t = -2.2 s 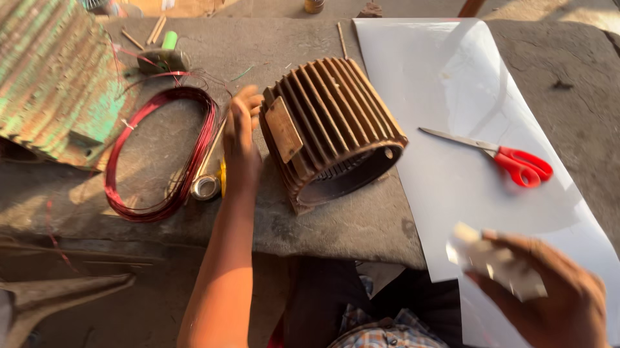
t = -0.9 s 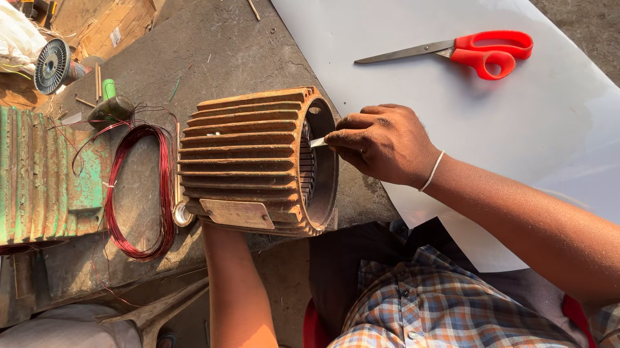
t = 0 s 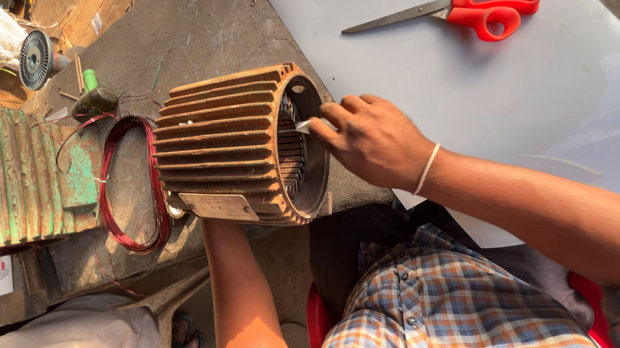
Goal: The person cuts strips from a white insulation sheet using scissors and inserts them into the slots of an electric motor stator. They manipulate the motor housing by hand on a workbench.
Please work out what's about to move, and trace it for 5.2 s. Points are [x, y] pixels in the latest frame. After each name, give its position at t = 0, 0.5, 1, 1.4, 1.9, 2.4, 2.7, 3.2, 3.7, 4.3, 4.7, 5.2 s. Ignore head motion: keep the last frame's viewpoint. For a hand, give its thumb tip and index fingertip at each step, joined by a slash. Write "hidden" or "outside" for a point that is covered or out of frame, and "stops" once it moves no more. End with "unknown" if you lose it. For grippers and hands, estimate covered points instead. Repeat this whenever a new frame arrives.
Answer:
rusty finned motor stator housing: [240, 147] [237, 140] [224, 152] [224, 149] [228, 154] [253, 149] [257, 143] [204, 179] stops
red-handled scissors: [450, 9] [450, 9] [450, 9] [450, 9] [450, 9] [450, 9] [450, 9] [450, 9] [450, 9] [430, 2] [588, 136] [497, 210]
small white insulation strip: [304, 127] [308, 122] [306, 125] [310, 124] [315, 124] [335, 126] [347, 127] [367, 129] [457, 164] [436, 164] [425, 147] [449, 146]
left hand: [195, 128]/[210, 123] [198, 128]/[210, 125] [201, 125]/[210, 123] [208, 127]/[214, 126] [212, 131]/[216, 132] [214, 136]/[215, 137] [204, 147]/[204, 150] [277, 268]/[256, 261] [447, 163]/[441, 150] [420, 158]/[421, 154] [409, 140]/[411, 137] [432, 139]/[430, 139]
right hand: [330, 141]/[316, 121] [322, 136]/[322, 128] [319, 144]/[316, 134] [319, 149]/[315, 135] [314, 140]/[304, 116] [301, 133]/[295, 124] [306, 132]/[298, 122] [404, 113]/[404, 109] [465, 155]/[464, 146] [488, 1]/[492, 2] [606, 191]/[565, 177] [513, 264]/[507, 233]

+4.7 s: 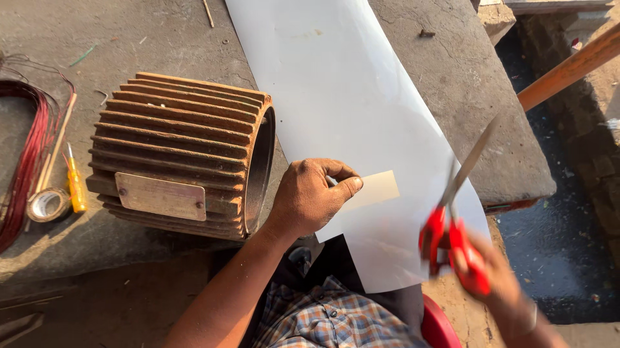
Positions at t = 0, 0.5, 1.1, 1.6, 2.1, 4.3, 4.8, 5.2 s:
red-handled scissors: [448, 211] [387, 256] [387, 256] [390, 258] [409, 259] hidden hidden hidden
small white insulation strip: [368, 190] [381, 195] [382, 195] [386, 199] [418, 211] [385, 174] [368, 187] [384, 205]
left hand: [360, 182]/[357, 181] [374, 186]/[368, 187] [376, 188]/[368, 187] [383, 192]/[373, 189] [415, 202]/[408, 201] [377, 184]/[373, 158] [368, 205]/[361, 160] [377, 215]/[379, 185]
right hand: [453, 246]/[430, 237] [393, 299]/[387, 277] [389, 295]/[382, 275] [389, 294]/[386, 281] [406, 293]/[401, 279] unknown

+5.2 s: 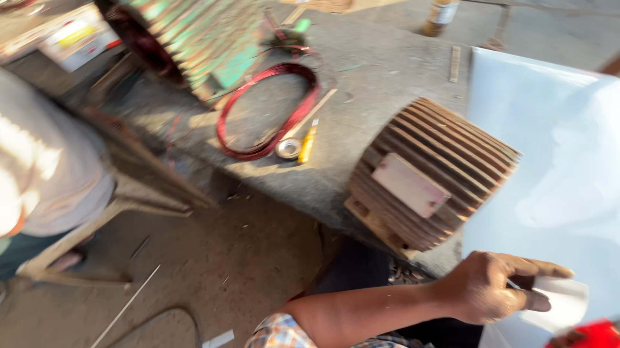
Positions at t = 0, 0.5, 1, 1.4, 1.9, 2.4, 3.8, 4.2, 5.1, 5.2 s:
red-handled scissors: hidden [555, 310] [568, 312] [602, 324] outside [519, 328] [517, 324] [521, 323] [614, 333] [605, 330]
small white insulation strip: [558, 303] [527, 279] [539, 290] [539, 274] [544, 293] [520, 230] [524, 247] [525, 254] [537, 283] [536, 287]
left hand: [545, 307]/[558, 280] [523, 269]/[510, 232] [536, 282]/[522, 240] [535, 297]/[552, 296] outside/[554, 300] [552, 258]/[550, 248] [560, 277]/[557, 267] [560, 285]/[555, 274] [539, 323]/[541, 315] [538, 325]/[541, 303]

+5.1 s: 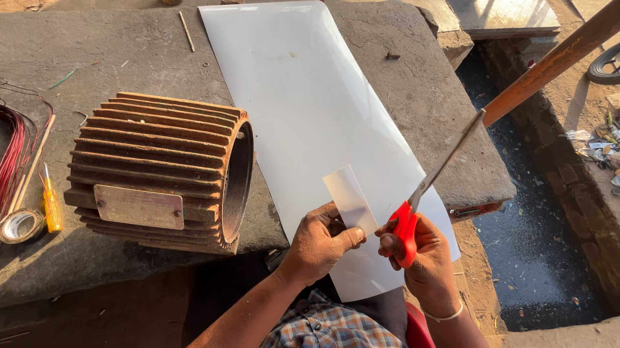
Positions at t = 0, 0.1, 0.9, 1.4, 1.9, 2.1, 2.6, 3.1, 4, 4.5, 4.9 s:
red-handled scissors: [409, 205] [404, 207] [377, 216] [358, 255] [361, 254] [361, 256] [361, 256] [364, 254] [368, 253] stops
small white insulation strip: [350, 201] [349, 206] [339, 178] [335, 161] [339, 162] [339, 164] [344, 175] [348, 186] [353, 208] [358, 223] [355, 229]
left hand: [362, 233]/[364, 223] [359, 236]/[359, 215] [347, 208]/[349, 180] [349, 196]/[345, 156] [354, 198]/[350, 158] [353, 198]/[346, 158] [355, 200]/[351, 161] [358, 211]/[355, 173] [360, 217]/[357, 176] [362, 230]/[362, 191] [360, 237]/[359, 199]
right hand: [386, 241]/[391, 229] [380, 239]/[387, 228] [367, 251]/[363, 241] [360, 292]/[354, 282] [358, 289]/[355, 282] [357, 290]/[355, 286] [358, 289]/[356, 284] [363, 286]/[358, 281] [366, 284]/[359, 277] [370, 279]/[360, 272] [365, 277]/[357, 268]

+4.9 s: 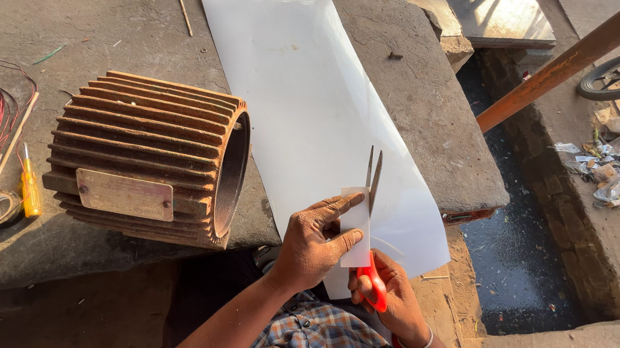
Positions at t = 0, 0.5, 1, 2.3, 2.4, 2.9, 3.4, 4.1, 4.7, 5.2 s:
red-handled scissors: [367, 253] [393, 189] [383, 149] stops
small white insulation strip: [355, 226] [307, 226] [299, 224] [287, 246] [290, 221] [255, 161] [244, 152] [240, 151] [329, 166] [358, 182]
left hand: [359, 235]/[360, 196] [312, 235]/[298, 189] [305, 232]/[286, 187] [274, 245]/[272, 236] [267, 247]/[263, 226] [170, 284]/[160, 277] [111, 271]/[96, 272] [110, 264]/[100, 263] [256, 231]/[237, 220] [338, 248]/[327, 220]
right hand: [360, 274]/[352, 265] [399, 222]/[398, 208] [374, 207]/[368, 205] [292, 261]/[284, 226] [290, 233]/[285, 199] [247, 168]/[253, 156] [244, 161]/[251, 152] [238, 165]/[242, 147] [331, 172]/[331, 154] [372, 188]/[373, 173]

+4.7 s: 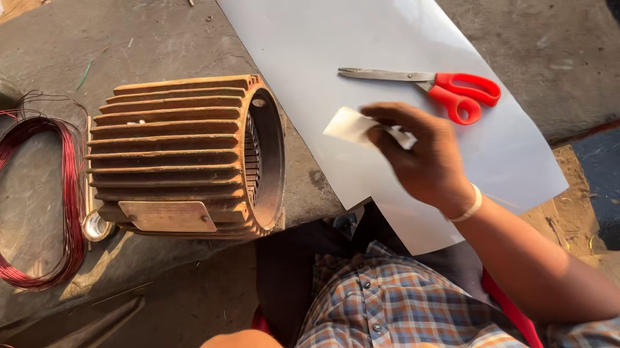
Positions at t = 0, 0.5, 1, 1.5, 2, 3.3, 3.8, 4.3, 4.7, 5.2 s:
red-handled scissors: [433, 82] [433, 82] [433, 82] [443, 98] [412, 223] [407, 222] [410, 219] stops
small white insulation strip: [366, 130] [405, 143] [372, 149] [365, 143] [364, 123] [368, 136] [377, 145] [385, 155] [386, 165] [386, 176]
left hand: [292, 225]/[269, 219] [389, 226]/[369, 199] [381, 180]/[381, 150] [379, 180]/[375, 136] [383, 161]/[373, 115] [391, 162]/[375, 107] [393, 171]/[382, 118] [399, 179]/[388, 129] [394, 178]/[383, 126] [394, 184]/[388, 133]
right hand: [370, 136]/[367, 115] [424, 148]/[424, 128] [482, 104]/[485, 84] [467, 123]/[468, 115] [420, 272]/[407, 251] [405, 258]/[400, 253] [408, 257]/[402, 249] [409, 255]/[403, 247] [412, 256]/[404, 246] [412, 254]/[401, 242]

